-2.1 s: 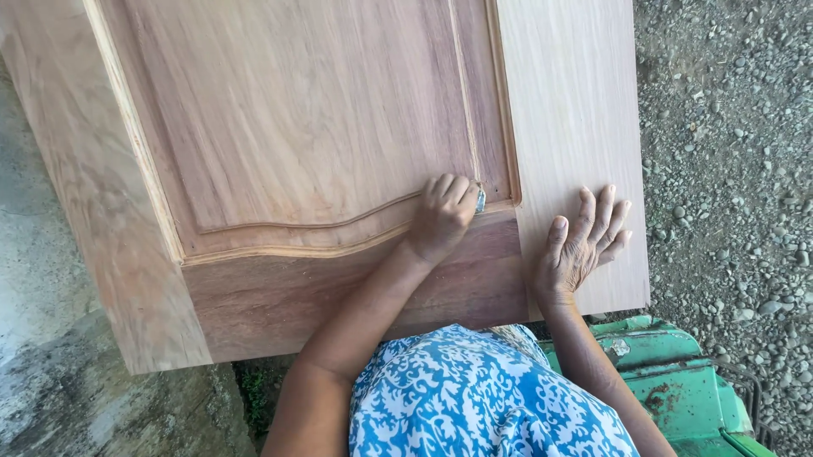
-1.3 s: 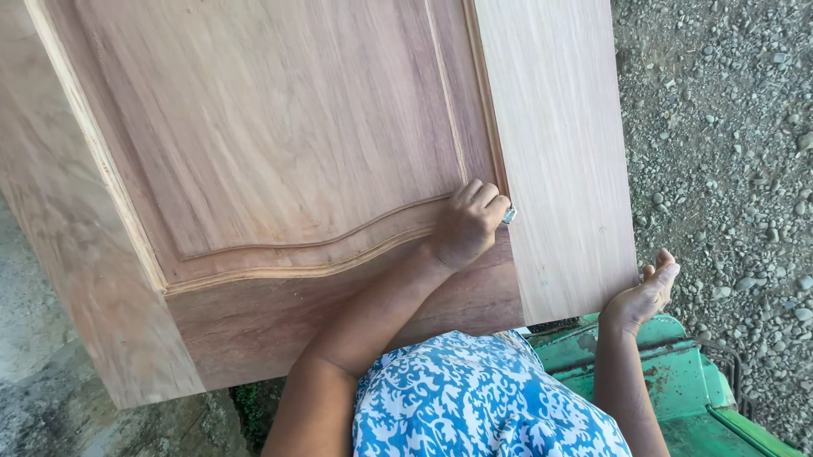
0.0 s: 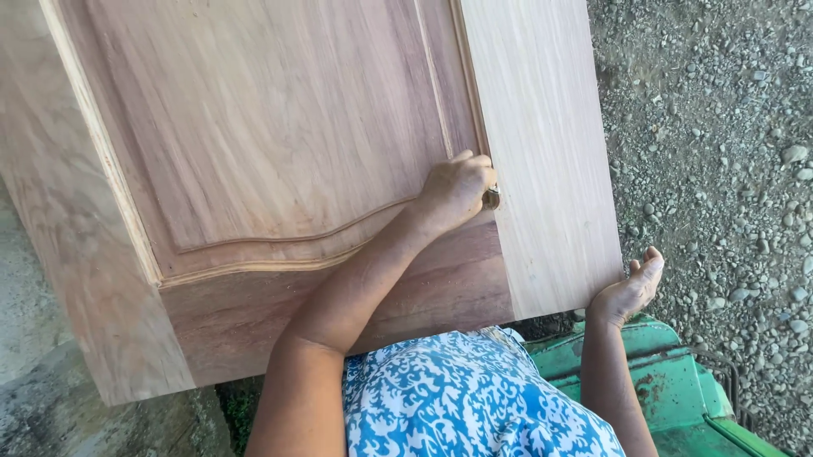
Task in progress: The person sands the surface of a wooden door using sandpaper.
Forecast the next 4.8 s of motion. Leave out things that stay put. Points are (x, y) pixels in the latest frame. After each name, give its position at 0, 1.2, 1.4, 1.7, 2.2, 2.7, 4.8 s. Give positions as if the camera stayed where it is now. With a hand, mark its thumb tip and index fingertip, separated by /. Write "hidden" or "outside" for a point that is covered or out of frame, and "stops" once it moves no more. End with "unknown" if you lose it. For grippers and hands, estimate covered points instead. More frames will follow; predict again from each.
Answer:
small folded piece of sandpaper: (490, 198) (354, 233) (368, 229) (439, 205) (327, 242) (327, 246) (296, 255)
left hand: (482, 188)/(483, 197) (355, 221)/(362, 229) (362, 219)/(362, 222) (424, 197)/(423, 203) (314, 236)/(318, 234) (313, 237)/(316, 239) (285, 239)/(288, 243)
right hand: (660, 261)/(647, 245) (659, 255)/(644, 241) (660, 254)/(644, 240) (661, 251)/(645, 239) (663, 252)/(644, 238) (658, 249)/(669, 241) (636, 243)/(663, 259)

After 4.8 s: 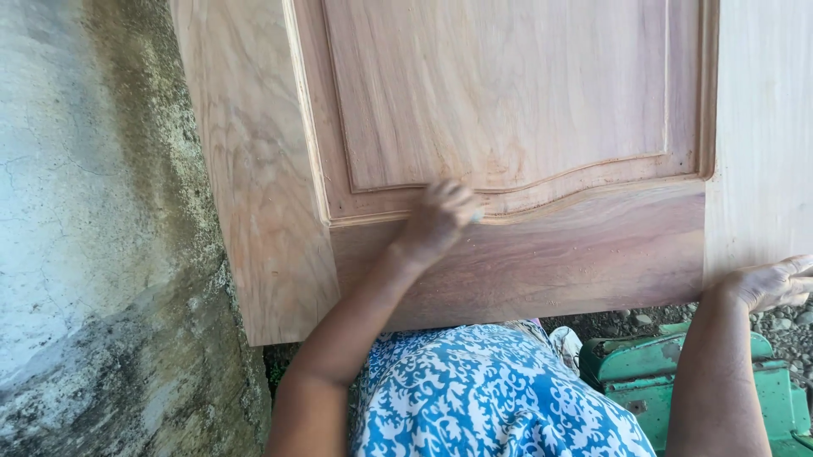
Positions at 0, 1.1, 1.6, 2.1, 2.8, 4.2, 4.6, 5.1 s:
small folded piece of sandpaper: (476, 216) (569, 194) (591, 182) (673, 172) (728, 174) (699, 167) (630, 172) (571, 180)
left hand: (466, 197)/(469, 202) (564, 187)/(569, 191) (582, 176)/(601, 173) (662, 164)/(675, 163) (724, 153)/(722, 154) (698, 159)/(698, 170) (619, 170)/(635, 173) (554, 177)/(573, 176)
right hand: outside (775, 261)/(801, 269) outside outside outside outside outside outside

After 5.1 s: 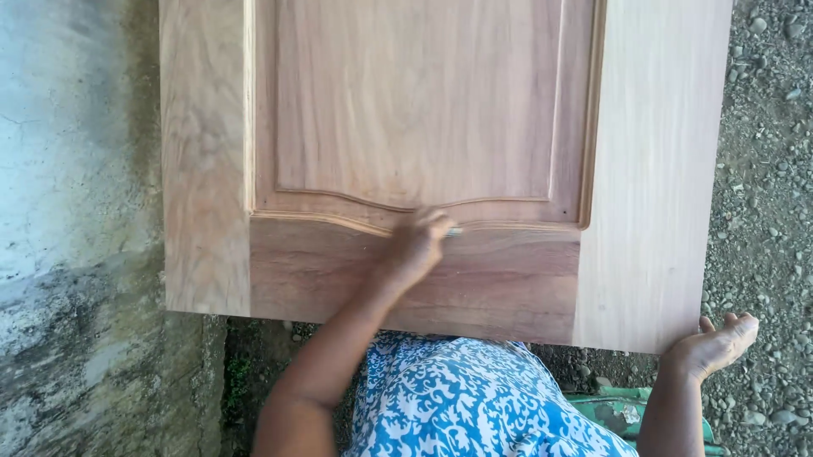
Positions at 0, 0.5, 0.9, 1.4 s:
small folded piece of sandpaper: (452, 232) (431, 244) (399, 251) (312, 227)
left hand: (438, 227)/(455, 229) (412, 241)/(425, 242) (385, 247)/(399, 249) (300, 227)/(308, 231)
right hand: (754, 323)/(748, 313) (705, 285)/(748, 282) (687, 261)/(725, 265) (696, 268)/(733, 265)

